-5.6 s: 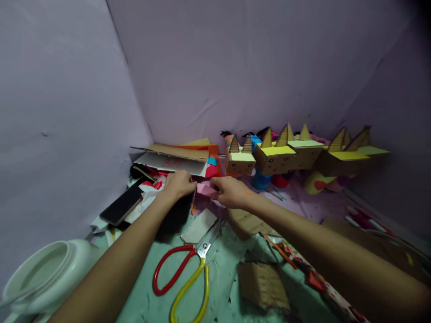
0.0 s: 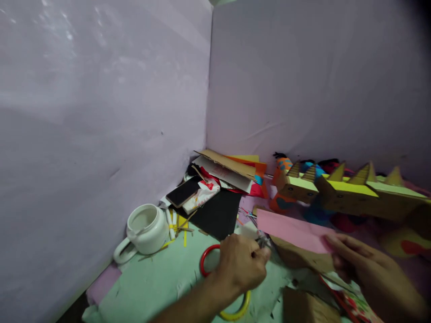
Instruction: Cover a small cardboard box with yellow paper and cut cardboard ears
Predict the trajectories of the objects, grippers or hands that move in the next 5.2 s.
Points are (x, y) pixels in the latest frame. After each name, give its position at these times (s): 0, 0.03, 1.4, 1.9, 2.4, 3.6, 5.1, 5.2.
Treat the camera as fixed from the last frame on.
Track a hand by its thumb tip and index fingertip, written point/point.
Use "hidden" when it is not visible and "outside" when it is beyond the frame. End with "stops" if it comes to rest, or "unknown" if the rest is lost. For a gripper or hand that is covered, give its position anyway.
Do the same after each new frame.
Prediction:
pink paper strip: (287, 230) (287, 230) (235, 211) stops
yellow paper piece: (182, 223) (182, 223) (177, 221) (182, 229) (255, 227) outside outside outside
small cardboard box: (310, 308) (310, 308) (310, 308) (310, 308) (310, 308) (342, 315) outside outside

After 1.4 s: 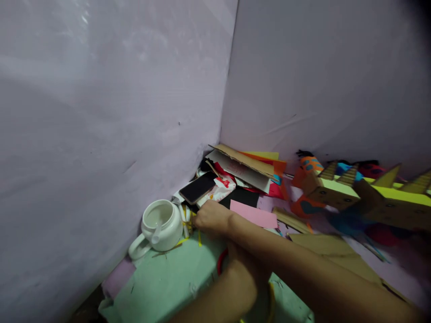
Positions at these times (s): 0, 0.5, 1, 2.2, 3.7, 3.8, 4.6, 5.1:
yellow paper piece: (193, 218) (198, 228) (295, 238) hidden hidden hidden outside outside
right hand: (206, 227)/(205, 228) (214, 224)/(216, 228) (308, 236)/(313, 244) outside outside outside outside outside

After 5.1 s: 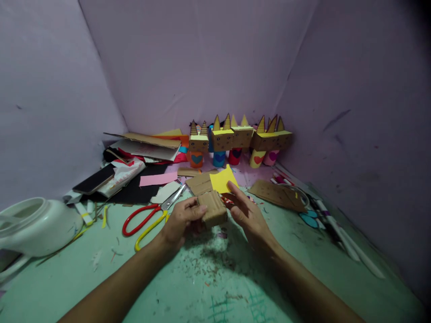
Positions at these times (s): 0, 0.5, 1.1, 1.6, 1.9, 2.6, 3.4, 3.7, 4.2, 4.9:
yellow paper piece: (223, 180) (224, 177) (223, 180) (223, 181) (225, 183) (222, 186) (217, 184) (234, 170) (223, 179) (232, 172)
small cardboard box: (213, 208) (218, 211) (214, 214) (210, 213) (211, 212) (212, 211) (224, 215) (211, 205) (223, 212) (217, 208)
left hand: (210, 210)/(211, 204) (216, 231)/(221, 205) (219, 229)/(212, 201) (212, 231)/(213, 202) (210, 230)/(204, 197) (211, 219)/(209, 195) (216, 216)/(220, 207) (202, 209)/(212, 206) (209, 206)/(217, 207) (212, 215)/(205, 189)
right hand: (228, 208)/(226, 183) (212, 222)/(230, 179) (217, 226)/(227, 182) (215, 224)/(227, 182) (222, 223)/(228, 186) (219, 219)/(228, 186) (219, 232)/(226, 188) (228, 231)/(238, 175) (215, 224)/(224, 182) (228, 212)/(235, 177)

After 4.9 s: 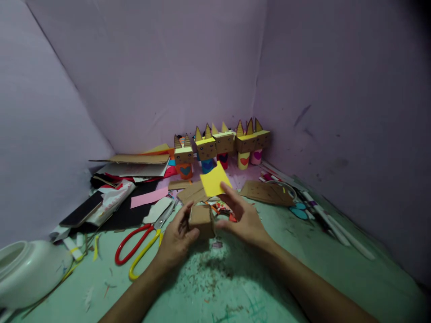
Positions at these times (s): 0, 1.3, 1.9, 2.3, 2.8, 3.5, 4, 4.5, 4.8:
yellow paper piece: (215, 181) (185, 213) (197, 220) (200, 219) (201, 221) (203, 224) (199, 229) (201, 264) (203, 268)
small cardboard box: (201, 221) (195, 239) (195, 239) (195, 239) (195, 239) (199, 241) (196, 240) (192, 241) (196, 244)
left hand: (201, 227)/(194, 201) (178, 211)/(174, 214) (193, 212)/(185, 219) (196, 213)/(191, 218) (201, 219)/(196, 214) (202, 220)/(200, 224) (205, 241)/(197, 218) (200, 263)/(194, 220) (197, 259)/(198, 218)
right hand: (214, 222)/(220, 185) (223, 198)/(220, 200) (207, 210)/(214, 217) (206, 213)/(216, 222) (206, 217)/(217, 223) (208, 219)/(219, 225) (208, 226)/(217, 226) (209, 257)/(211, 203) (209, 257)/(204, 219)

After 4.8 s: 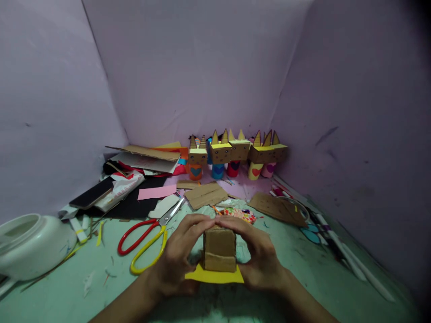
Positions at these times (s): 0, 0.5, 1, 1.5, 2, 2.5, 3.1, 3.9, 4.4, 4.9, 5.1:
yellow paper piece: (215, 275) (211, 233) (209, 227) (204, 227) (212, 225) (207, 231) (210, 232) (199, 229) (208, 231) stops
small cardboard box: (220, 249) (215, 234) (212, 249) (208, 248) (207, 240) (208, 250) (212, 249) stops
left hand: (208, 264)/(214, 221) (214, 250)/(218, 224) (210, 227)/(211, 234) (204, 223)/(211, 237) (213, 241)/(205, 242) (208, 253)/(208, 236) (197, 251)/(207, 246) (196, 219)/(190, 217) (206, 220)/(202, 220) (210, 233)/(206, 227) (210, 234)/(209, 234)
right hand: (220, 265)/(221, 224) (216, 248)/(212, 211) (216, 223)/(206, 239) (215, 247)/(208, 229) (216, 232)/(212, 225) (217, 246)/(209, 238) (221, 242)/(212, 241) (228, 223)/(224, 222) (217, 228)/(227, 240) stops

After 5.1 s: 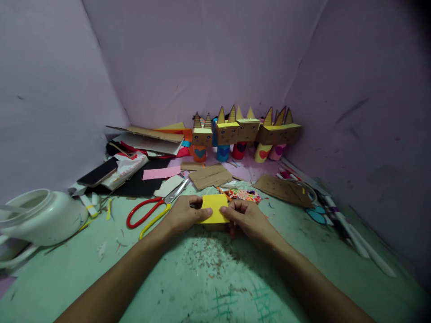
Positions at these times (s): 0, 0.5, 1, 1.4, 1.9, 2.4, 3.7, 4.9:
yellow paper piece: (214, 209) (213, 209) (196, 195) (184, 187) (188, 188) stops
small cardboard box: (216, 225) (217, 225) (205, 211) (195, 199) stops
colorful patterned glue gun: (243, 196) (243, 196) (243, 196) (245, 199) (285, 167) (261, 179) (221, 217) (230, 208)
left hand: (215, 211)/(213, 211) (218, 208)/(217, 207) (195, 191)/(202, 194) (183, 185)/(189, 183) (186, 187)/(191, 185) (186, 189)/(191, 187) (192, 183)/(195, 192) (189, 183)/(195, 186)
right hand: (219, 208)/(230, 217) (222, 204)/(231, 217) (262, 181)/(265, 195) (250, 210)/(259, 217) (274, 185)/(271, 181) (250, 192)/(252, 204) (222, 236)/(214, 220) (232, 226)/(233, 227)

